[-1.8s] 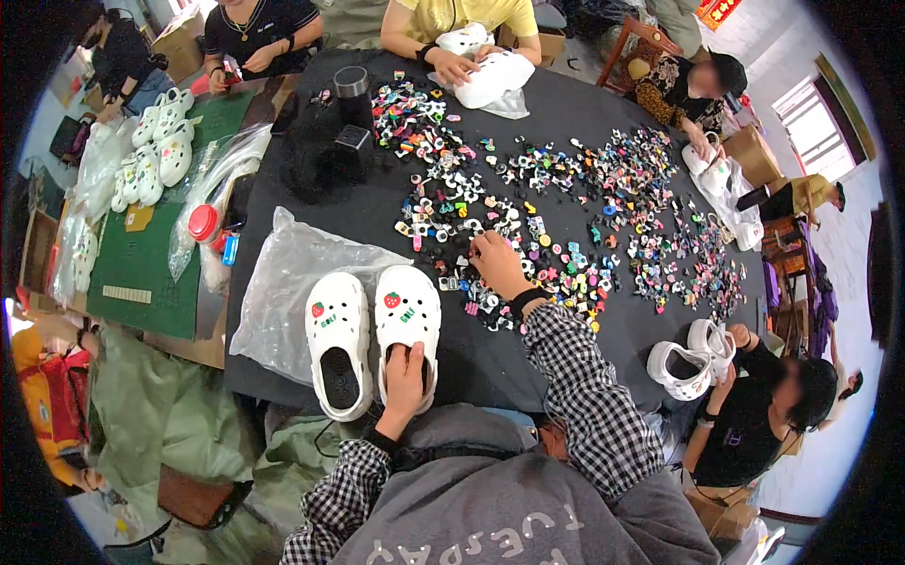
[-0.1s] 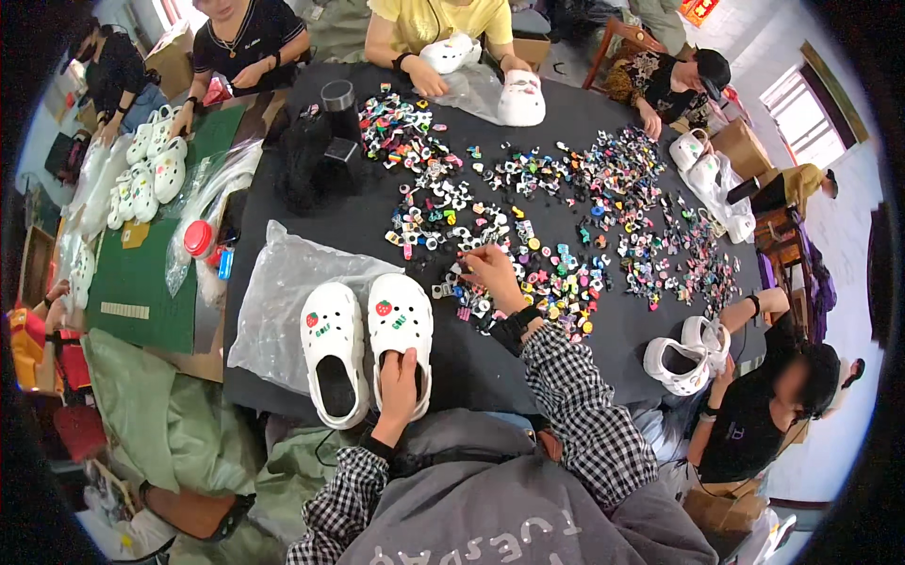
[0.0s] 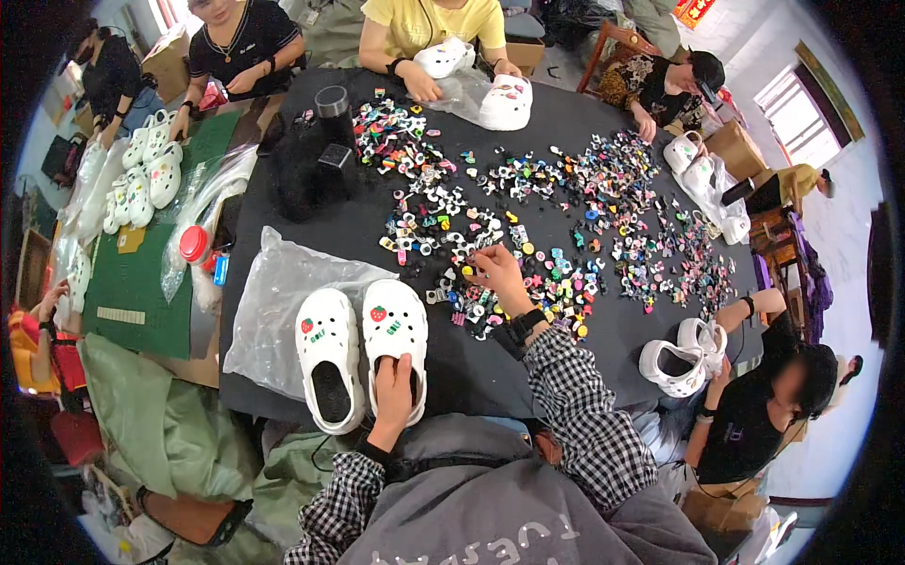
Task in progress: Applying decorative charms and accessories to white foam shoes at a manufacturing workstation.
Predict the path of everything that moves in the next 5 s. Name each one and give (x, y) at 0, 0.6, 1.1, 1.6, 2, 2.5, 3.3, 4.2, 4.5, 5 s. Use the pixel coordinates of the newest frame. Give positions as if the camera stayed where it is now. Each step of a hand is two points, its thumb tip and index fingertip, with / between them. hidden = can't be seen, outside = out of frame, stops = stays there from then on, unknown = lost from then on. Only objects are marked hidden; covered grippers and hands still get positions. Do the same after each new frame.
right hand: (478, 255)/(478, 257) (478, 281)/(469, 279) (454, 283)/(450, 276) (446, 284)/(449, 273) (448, 277)/(449, 269) (456, 274)/(452, 269) (452, 271)/(448, 266) (437, 307)/(428, 306) (442, 304)/(433, 305) (453, 296)/(447, 297)

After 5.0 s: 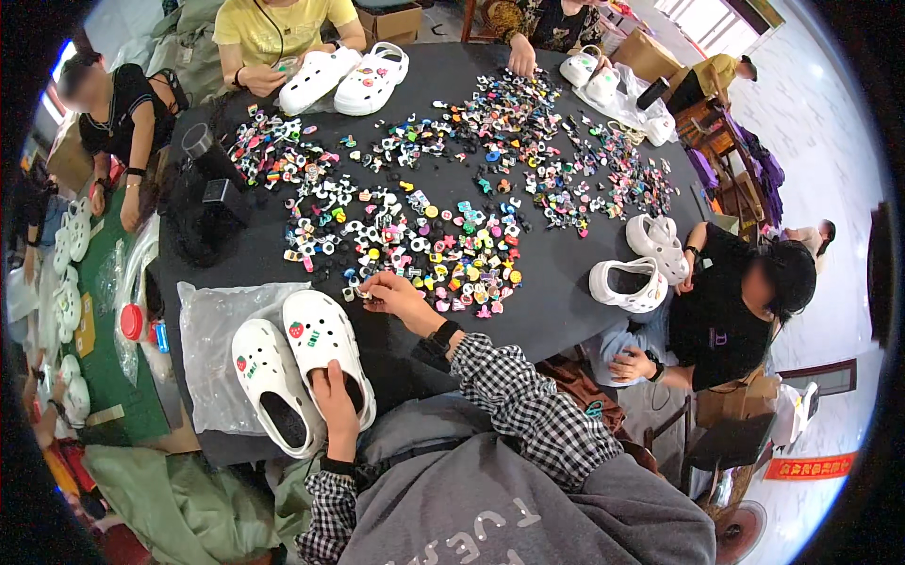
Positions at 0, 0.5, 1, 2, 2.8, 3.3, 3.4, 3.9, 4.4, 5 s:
right hand: (370, 287)/(365, 290) (367, 272)/(369, 279) (354, 273)/(355, 263) (512, 212)/(515, 215) (354, 313)/(349, 306) (361, 311)/(360, 295) (376, 310)/(379, 293) (473, 303)/(484, 269) (535, 263)/(545, 231) (465, 337)/(452, 329)

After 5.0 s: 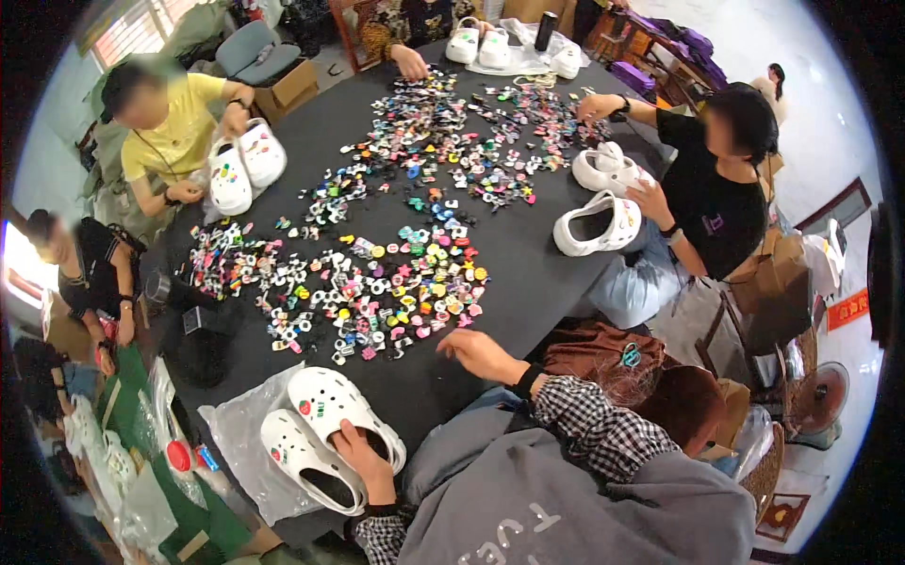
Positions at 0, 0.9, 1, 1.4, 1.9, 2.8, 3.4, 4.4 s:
right hand: (459, 347)/(443, 345) (489, 289)/(482, 270) (496, 284)/(489, 273) (500, 273)/(494, 258) (487, 268)/(483, 247) (500, 267)/(505, 250) (500, 277)/(505, 272) (504, 261)/(506, 257)

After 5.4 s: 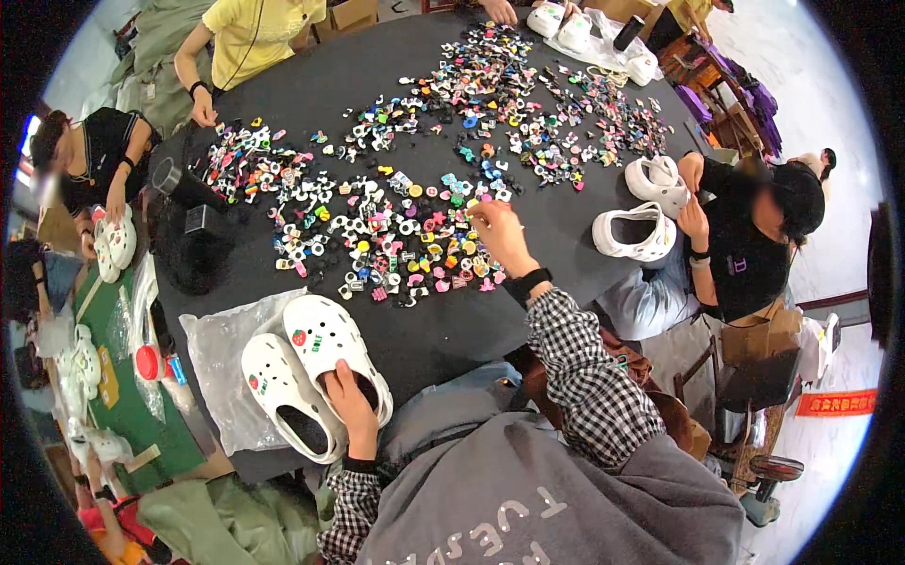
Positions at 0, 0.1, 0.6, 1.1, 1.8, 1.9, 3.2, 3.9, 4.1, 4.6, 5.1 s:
right hand: (476, 220)/(475, 214) (456, 222)/(454, 218) (440, 214)/(440, 210) (419, 223)/(417, 218) (422, 217)/(418, 211) (423, 217)/(419, 211) (434, 211)/(427, 205) (433, 207)/(428, 203) (430, 211)/(425, 205) (432, 212)/(424, 206) (432, 205)/(430, 196)

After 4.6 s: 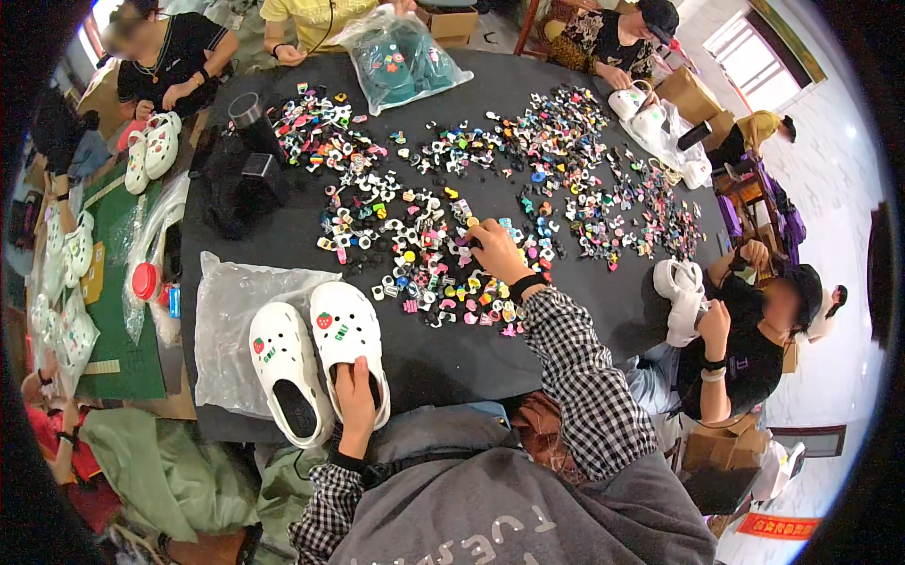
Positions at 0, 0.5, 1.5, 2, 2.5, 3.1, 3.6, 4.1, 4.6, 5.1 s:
right hand: (478, 245)/(474, 237) (481, 239)/(482, 230) (478, 238)/(474, 223) (474, 240)/(478, 220) (491, 227)/(489, 227) (483, 248)/(490, 236) (478, 259)/(482, 256) (479, 242)/(482, 235) (483, 241)/(484, 239) (499, 236)/(499, 236)

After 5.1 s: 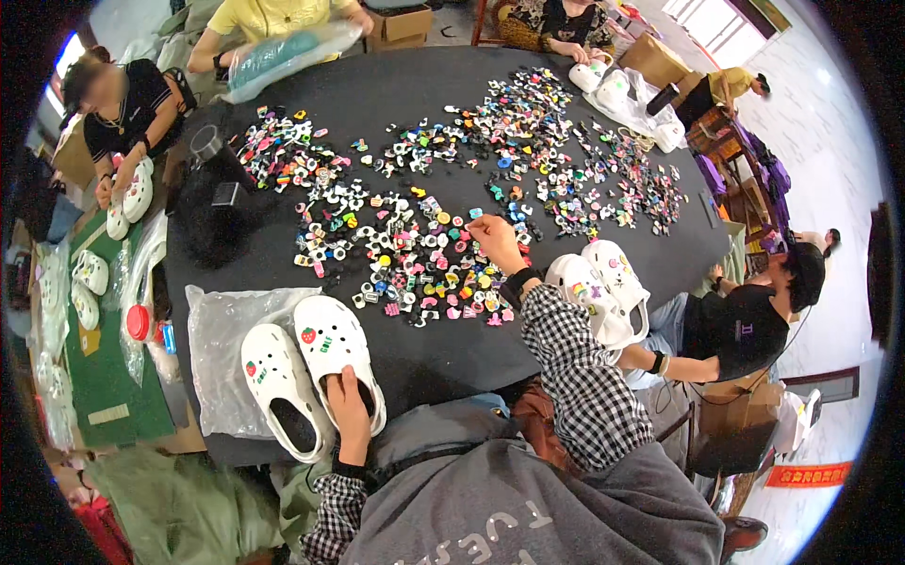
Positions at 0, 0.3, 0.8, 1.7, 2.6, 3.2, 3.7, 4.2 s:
left hand: (348, 368)/(349, 360) (340, 370)/(341, 362) (340, 371)/(340, 364) (339, 369)/(339, 361) (337, 366)/(340, 361) (337, 369)/(341, 363) (337, 367)/(341, 363) (369, 360)/(366, 359)
right hand: (473, 228)/(474, 228) (454, 236)/(458, 231) (484, 213)/(488, 212) (467, 300)/(464, 296) (621, 328)/(645, 311) (627, 314)/(623, 292) (628, 293)/(626, 293) (671, 261)/(652, 237)

